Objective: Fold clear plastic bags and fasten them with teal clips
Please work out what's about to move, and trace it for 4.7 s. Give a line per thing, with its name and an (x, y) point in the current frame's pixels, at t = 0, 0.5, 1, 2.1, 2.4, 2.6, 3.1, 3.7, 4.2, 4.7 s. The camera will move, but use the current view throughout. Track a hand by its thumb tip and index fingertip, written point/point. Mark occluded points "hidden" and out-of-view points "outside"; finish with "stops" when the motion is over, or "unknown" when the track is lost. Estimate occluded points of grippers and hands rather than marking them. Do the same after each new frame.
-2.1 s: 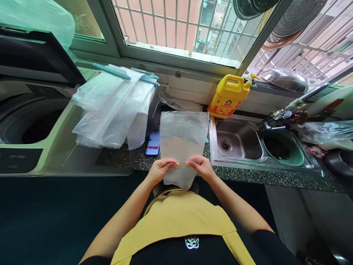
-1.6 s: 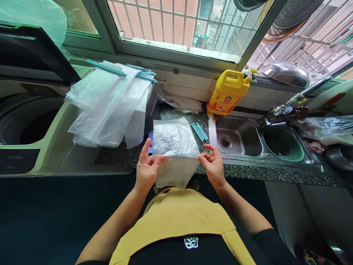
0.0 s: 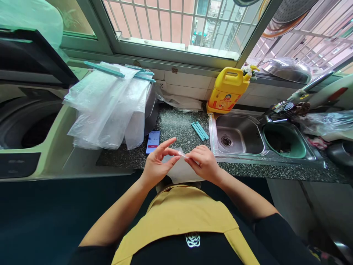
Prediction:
clear plastic bag: (181, 168) (182, 158) (183, 167) (185, 155) (184, 161) (188, 164) (177, 169) (182, 168) (187, 159) (184, 163)
left hand: (180, 157)/(176, 138) (168, 143)/(169, 144) (184, 152)/(183, 155) (174, 146)/(173, 148) (169, 142)/(163, 127) (195, 149)/(193, 149) (168, 156)/(170, 157) (163, 141)/(161, 142) (173, 148)/(170, 152) (172, 149)/(168, 154)
right hand: (184, 158)/(184, 160) (191, 153)/(191, 157) (186, 157)/(186, 157) (208, 146)/(206, 146) (202, 148)/(203, 152) (195, 150)/(196, 151) (190, 170)/(197, 172) (190, 170)/(194, 175) (206, 159)/(203, 154) (206, 158)/(208, 141)

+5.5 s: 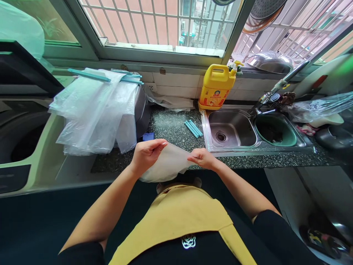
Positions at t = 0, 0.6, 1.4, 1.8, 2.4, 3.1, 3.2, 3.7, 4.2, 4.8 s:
clear plastic bag: (168, 163) (179, 160) (179, 155) (172, 151) (171, 147) (182, 153) (185, 153) (182, 144) (185, 151) (185, 145)
left hand: (165, 144)/(167, 145) (175, 152)/(173, 156) (177, 151)/(175, 154) (129, 141)/(155, 137) (157, 150)/(156, 148) (174, 159)/(164, 140) (178, 148)/(175, 146) (168, 144)/(168, 141) (160, 138)/(164, 135) (178, 148)/(178, 148)
right hand: (186, 158)/(196, 166) (183, 153)/(194, 159) (191, 150)/(187, 132) (192, 134)/(195, 139) (195, 137)/(196, 137) (189, 141)/(184, 145) (187, 141)/(183, 139) (199, 140)/(199, 143) (192, 141)/(194, 143) (190, 143)/(191, 145)

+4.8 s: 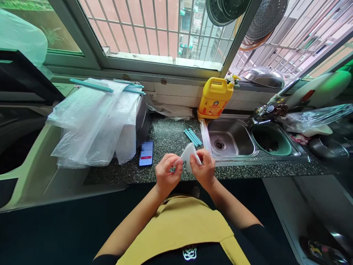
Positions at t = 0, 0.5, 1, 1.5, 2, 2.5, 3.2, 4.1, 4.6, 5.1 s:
clear plastic bag: (188, 157) (186, 158) (181, 161) (177, 180) (177, 176) (178, 175) (175, 170) (178, 173) (182, 170) (176, 172)
left hand: (180, 160)/(181, 161) (184, 163)/(187, 161) (176, 162)/(181, 159) (174, 166)/(178, 168) (176, 165)/(181, 166) (169, 159)/(174, 159) (172, 154)/(172, 159) (179, 162)/(177, 167) (181, 170)/(180, 172) (173, 181)/(175, 165)
right hand: (193, 155)/(194, 157) (185, 164)/(186, 160) (193, 163)/(191, 157) (187, 166)/(191, 167) (183, 167)/(189, 166) (185, 162)/(187, 169) (188, 182)/(189, 187) (183, 161)/(184, 153) (184, 161)/(186, 165) (182, 161)/(184, 165)

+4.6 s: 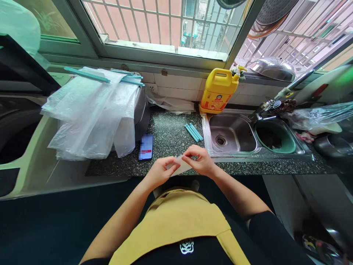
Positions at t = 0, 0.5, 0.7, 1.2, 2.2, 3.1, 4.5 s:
clear plastic bag: (181, 166) (175, 167) (177, 172) (169, 165) (165, 165) (164, 168) (167, 178)
teal sealing clip: (191, 133) (191, 133) (191, 133) (191, 133) (191, 132) (179, 161) (178, 175)
left hand: (179, 165)/(179, 167) (172, 176)/(174, 160) (172, 173)/(183, 166) (165, 165)/(172, 165) (161, 170)/(169, 169) (167, 164)/(169, 167) (164, 170)/(167, 180)
right hand: (182, 157)/(184, 161) (180, 157)/(183, 161) (179, 154)/(180, 158) (183, 139)/(183, 141) (194, 139)/(195, 137) (192, 163)/(190, 161) (191, 178)/(185, 171)

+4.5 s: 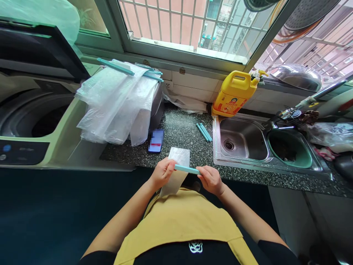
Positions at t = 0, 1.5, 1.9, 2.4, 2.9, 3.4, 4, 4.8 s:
clear plastic bag: (176, 171) (174, 169) (186, 165) (183, 167) (187, 166) (185, 170) (190, 165) (188, 168)
teal sealing clip: (187, 169) (212, 169) (205, 159) (205, 158) (200, 156) (195, 156) (202, 156) (207, 153)
left hand: (175, 162)/(175, 173) (171, 163)/(173, 170) (186, 177)/(180, 181) (179, 166)/(177, 146) (181, 166)/(181, 173) (180, 166)/(180, 168) (185, 162)/(186, 161) (185, 168)/(189, 155)
right hand: (199, 175)/(194, 167) (206, 166)/(202, 168) (196, 154)/(192, 158) (198, 153)/(197, 160) (191, 159)/(190, 159) (188, 155)/(189, 160) (195, 155)/(196, 160) (199, 156)/(200, 159)

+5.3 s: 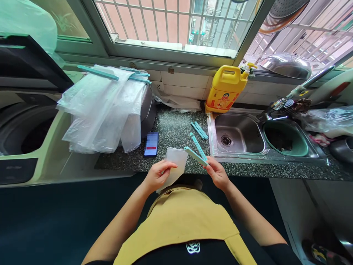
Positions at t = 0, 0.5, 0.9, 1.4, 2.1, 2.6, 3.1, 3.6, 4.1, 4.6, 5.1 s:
clear plastic bag: (174, 166) (181, 168) (184, 168) (183, 168) (181, 170) (182, 172) (181, 175) (183, 173) (182, 171) (180, 171) (179, 175)
teal sealing clip: (200, 155) (191, 166) (188, 160) (183, 161) (183, 159) (181, 162) (179, 163) (178, 165) (177, 164) (181, 165) (183, 167)
left hand: (168, 168)/(177, 169) (174, 171)/(183, 165) (175, 169)/(178, 151) (177, 163)/(160, 142) (181, 160)/(180, 159) (184, 165)/(180, 160) (179, 169)/(177, 165) (182, 172)/(184, 172) (180, 171)/(184, 168) (170, 166)/(171, 164) (173, 168)/(174, 165)
right hand: (206, 166)/(202, 170) (205, 173)/(199, 176) (204, 170)/(198, 172) (198, 169)/(195, 167) (197, 167)/(198, 159) (195, 169)/(193, 157) (193, 169)/(192, 164) (194, 170)/(192, 163) (194, 168)/(192, 160) (197, 168)/(195, 161) (197, 169)/(193, 170)

